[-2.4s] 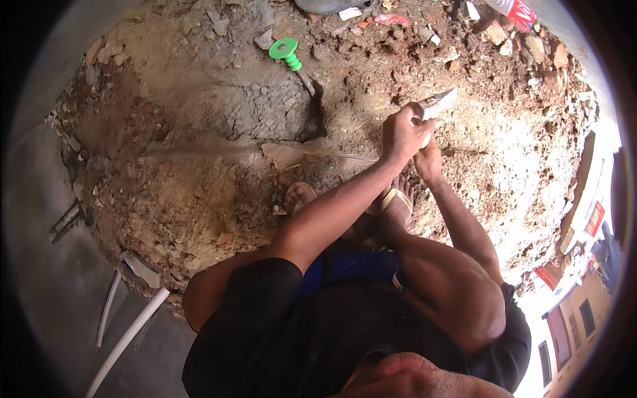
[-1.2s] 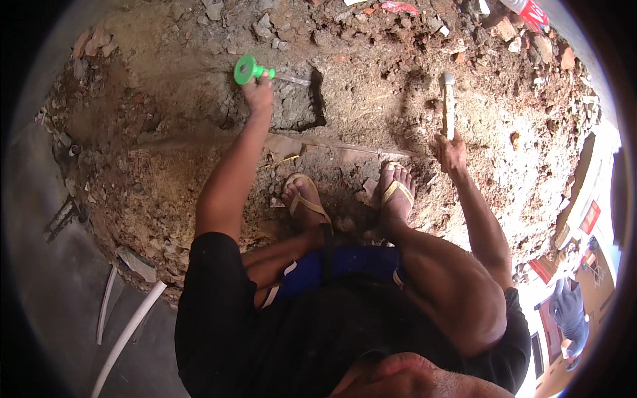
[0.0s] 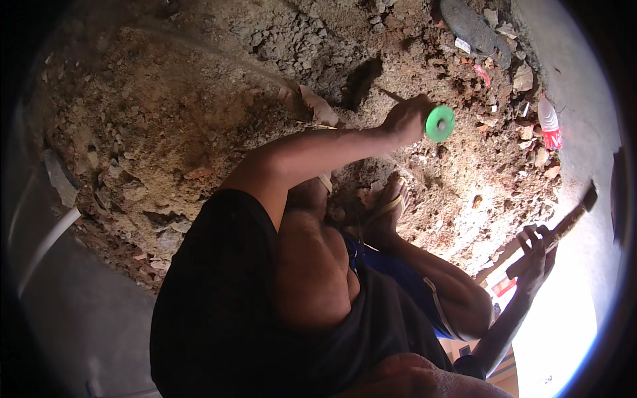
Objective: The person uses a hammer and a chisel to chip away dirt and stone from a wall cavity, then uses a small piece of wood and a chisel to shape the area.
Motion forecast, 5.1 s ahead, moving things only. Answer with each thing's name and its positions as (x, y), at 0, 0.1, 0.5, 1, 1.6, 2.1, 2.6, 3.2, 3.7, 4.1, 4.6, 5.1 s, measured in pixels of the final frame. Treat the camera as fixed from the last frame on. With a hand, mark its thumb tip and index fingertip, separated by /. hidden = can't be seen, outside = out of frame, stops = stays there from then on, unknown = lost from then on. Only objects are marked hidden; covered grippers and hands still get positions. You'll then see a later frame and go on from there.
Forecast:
chisel with green guard: (428, 119) (425, 131) (423, 128) (431, 120) (430, 120) (430, 119) (428, 113) (421, 110) (418, 110) stops
wooden-handled hatchet: (557, 232) (559, 239) (480, 192) (435, 165) (456, 169) (460, 171) (470, 165) (540, 230) (527, 232) (538, 224) (533, 230) (525, 238)
left hand: (431, 122)/(433, 114) (427, 131)/(429, 126) (420, 129)/(430, 126) (434, 128)/(436, 117) (435, 121)/(439, 115) (429, 121)/(434, 114) (432, 116)/(436, 109) (422, 114)/(430, 106) (423, 115)/(427, 107) stops
right hand: (544, 240)/(546, 225) (533, 261)/(540, 227) (457, 201)/(458, 194) (420, 178)/(429, 175) (435, 176)/(439, 173) (438, 175)/(440, 170) (440, 169)/(443, 166) (504, 199)/(512, 185) (493, 192)/(501, 183) (498, 197)/(512, 180) (490, 194)/(497, 180) (501, 198)/(500, 189)

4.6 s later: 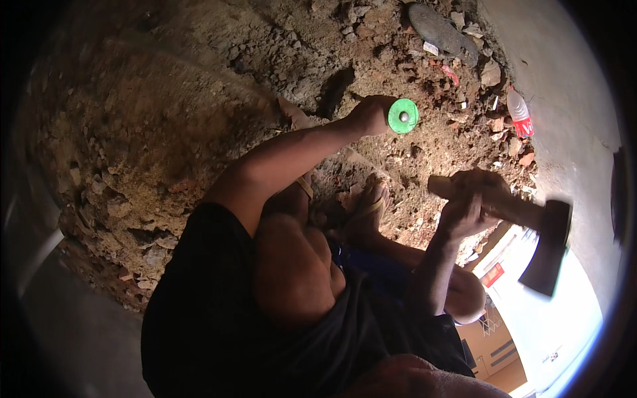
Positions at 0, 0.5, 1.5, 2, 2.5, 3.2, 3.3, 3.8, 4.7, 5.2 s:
chisel with green guard: (394, 113) (392, 115) (400, 118) (390, 117) (387, 120) (381, 117) (383, 116) (364, 115) (372, 112) (364, 113)
wooden-handled hatchet: (513, 209) (506, 217) (440, 180) (420, 165) (408, 152) (532, 190) (566, 183) (458, 149) (569, 165) (422, 112)
left hand: (400, 120)/(403, 111) (396, 122)/(398, 114) (401, 121)/(409, 114) (395, 128)/(397, 114) (393, 129)/(395, 119) (387, 125)/(393, 112) (388, 124)/(395, 111) (373, 122)/(378, 106) (384, 124)/(382, 106) (372, 128)/(378, 108)
right hand: (468, 181)/(473, 168) (479, 184)/(478, 176) (423, 165)/(425, 161) (401, 167)/(404, 171) (398, 165)/(399, 163) (516, 161)/(523, 152) (557, 148)/(567, 144) (451, 121)/(449, 114) (567, 155)/(569, 132) (413, 101)/(412, 98)

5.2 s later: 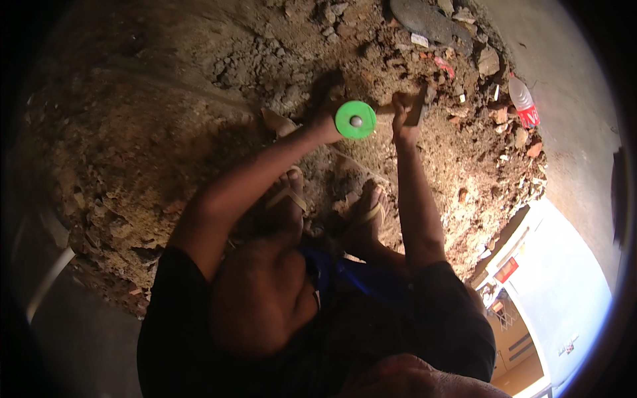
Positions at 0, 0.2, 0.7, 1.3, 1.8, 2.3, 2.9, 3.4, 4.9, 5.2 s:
chisel with green guard: (349, 116) (352, 114) (367, 115) (391, 117) (384, 111) (377, 117) (379, 114) (378, 114) (382, 105) (384, 105)
wooden-handled hatchet: (413, 107) (420, 99) (437, 123) (482, 138) (495, 100) (461, 126) (400, 135) (400, 141) (411, 131) (449, 158)
left hand: (360, 131)/(364, 110) (364, 127)/(366, 106) (376, 126)/(378, 106) (383, 121)/(387, 112) (385, 117)/(386, 109) (382, 125)/(383, 109) (388, 114)/(381, 102) (378, 117)/(378, 108) (376, 108)/(379, 101) (377, 110)/(381, 102)
right hand: (401, 97)/(401, 94) (404, 96)/(407, 87) (420, 128)/(422, 114) (461, 119)/(459, 119) (487, 112)/(486, 96) (449, 101)/(445, 95) (397, 141)/(400, 130) (390, 150)/(394, 136) (394, 143)/(397, 141) (415, 146)/(417, 143)

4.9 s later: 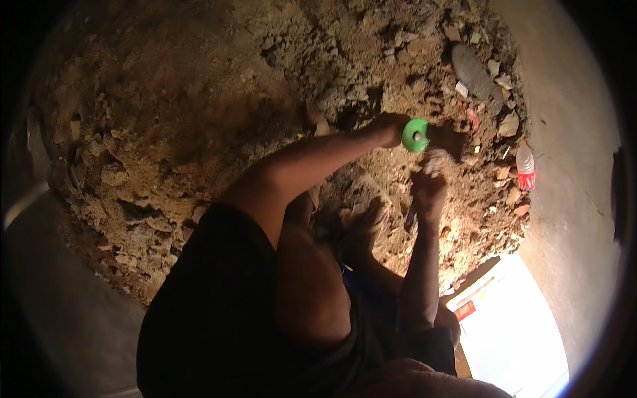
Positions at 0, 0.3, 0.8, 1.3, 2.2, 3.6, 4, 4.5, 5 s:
chisel with green guard: (407, 132) (411, 133) (413, 133) (407, 137) (387, 122) (358, 70) (323, 64) (337, 83) (344, 100)
wooden-handled hatchet: (433, 164) (460, 196) (430, 165) (419, 168) (436, 178) (408, 169) (407, 165) (400, 162) (390, 157)
left hand: (401, 133)/(405, 128) (403, 135)/(408, 129) (404, 135)/(410, 131) (404, 136)/(412, 131) (386, 126)/(388, 118) (370, 85)/(371, 79) (333, 78)/(337, 65) (344, 92)/(351, 76) (355, 109)/(361, 98)
right hand: (416, 170)/(418, 169) (435, 179)/(437, 176) (418, 172)/(417, 171) (426, 185)/(428, 183) (413, 173)/(415, 172) (393, 173)/(384, 170) (390, 170)/(381, 168) (383, 173)/(376, 167) (375, 170)/(368, 165)

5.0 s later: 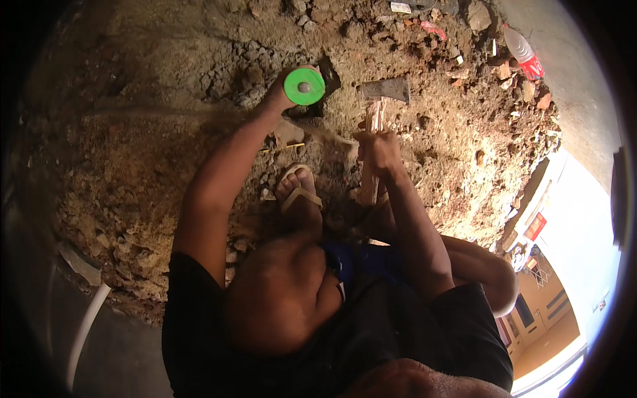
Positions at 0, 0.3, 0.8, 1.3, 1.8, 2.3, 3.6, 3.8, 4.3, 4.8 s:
chisel with green guard: (305, 88) (298, 91) (283, 77) (295, 82) (276, 63) (280, 78) (272, 76) (263, 78) (283, 66) (324, 48)
wooden-handled hatchet: (375, 121) (388, 126) (380, 126) (376, 125) (383, 127) (395, 121) (398, 102) (420, 76) (399, 105) (390, 84)
left hand: (318, 91)/(320, 77) (296, 92)/(299, 79) (297, 80)/(296, 72) (305, 92)/(306, 78) (297, 72)/(296, 63) (287, 76)/(288, 70) (289, 72)/(289, 65) (286, 71)/(282, 66) (307, 70)/(299, 60) (344, 56)/(332, 43)
right hand: (365, 141)/(358, 139) (371, 143)/(364, 142) (369, 142)/(362, 141) (364, 143)/(355, 141) (367, 140)/(364, 149) (383, 120)/(380, 125) (398, 88)/(400, 85) (403, 79)/(403, 75) (390, 119)/(391, 120) (378, 98)/(384, 101)

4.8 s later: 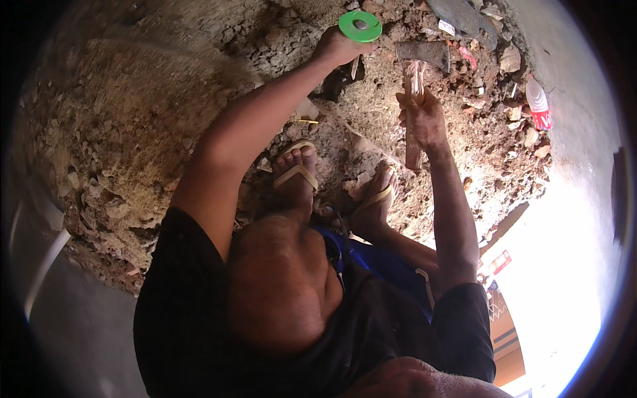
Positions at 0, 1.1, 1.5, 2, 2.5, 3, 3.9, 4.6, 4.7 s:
chisel with green guard: (358, 35) (367, 40) (363, 41) (368, 44) (366, 44) (365, 45) (365, 47) (372, 49) (372, 50)
wooden-handled hatchet: (416, 88) (436, 25) outside (528, 8) (538, 28) (521, 21) (519, 10) (410, 56) (418, 52)
left hand: (376, 49)/(368, 33) (377, 54)/(376, 36) (374, 55)/(374, 38) (376, 58)/(376, 42) (376, 59)/(376, 43) (374, 59)/(374, 43) (372, 62)/(372, 46) (383, 60)/(381, 45) (380, 61)/(378, 47)
right hand: (401, 97)/(405, 102) (421, 43)/(432, 34) (450, 1)/(466, 1) (444, 8)/(459, 2) (459, 17)/(468, 19) (448, 20)/(456, 13) (472, 3)/(483, 2) (414, 81)/(418, 71) (418, 74)/(424, 63)

